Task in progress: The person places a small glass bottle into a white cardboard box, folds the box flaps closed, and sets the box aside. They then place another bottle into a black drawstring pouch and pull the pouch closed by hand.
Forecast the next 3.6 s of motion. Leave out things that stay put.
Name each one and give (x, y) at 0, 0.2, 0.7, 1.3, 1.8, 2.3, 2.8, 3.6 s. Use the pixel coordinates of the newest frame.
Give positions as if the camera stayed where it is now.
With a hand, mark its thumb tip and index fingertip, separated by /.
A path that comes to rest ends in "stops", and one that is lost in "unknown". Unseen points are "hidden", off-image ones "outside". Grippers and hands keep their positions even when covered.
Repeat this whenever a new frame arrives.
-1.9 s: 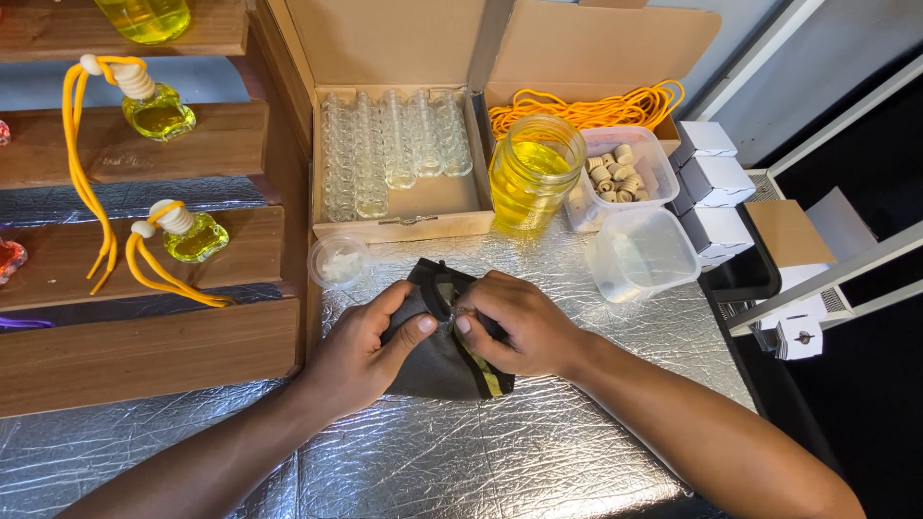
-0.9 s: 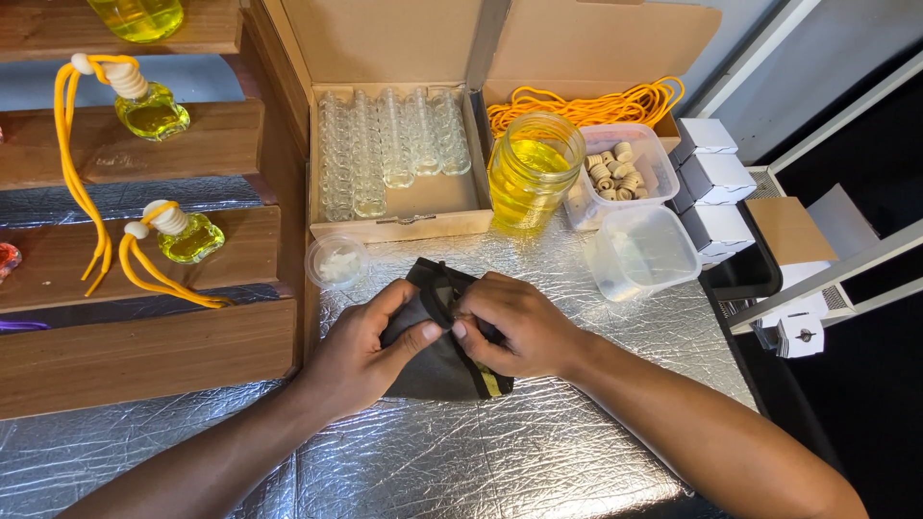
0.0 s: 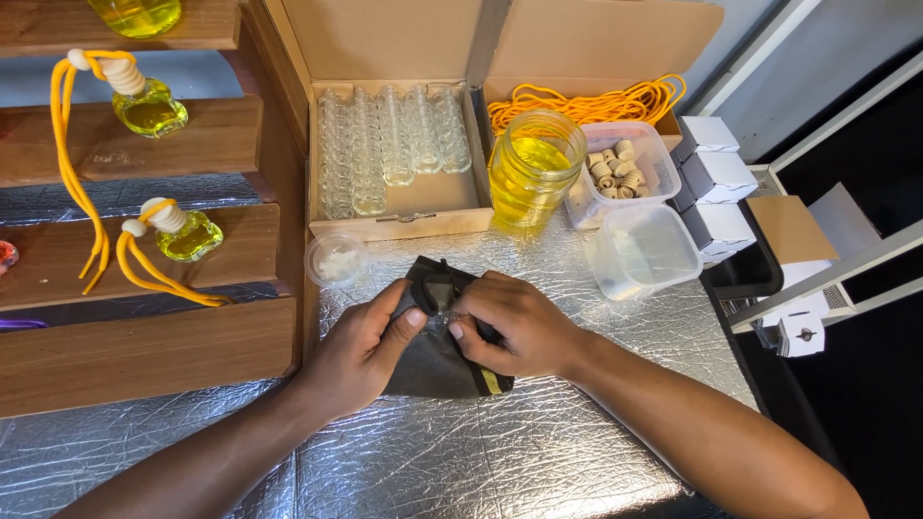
left hand: (420, 307)/(439, 303) (427, 318)/(439, 309) (424, 313)/(430, 327) (431, 319)/(429, 330) (438, 324)/(437, 322) (427, 342)/(436, 327) (422, 325)/(434, 319) (424, 334)/(430, 320)

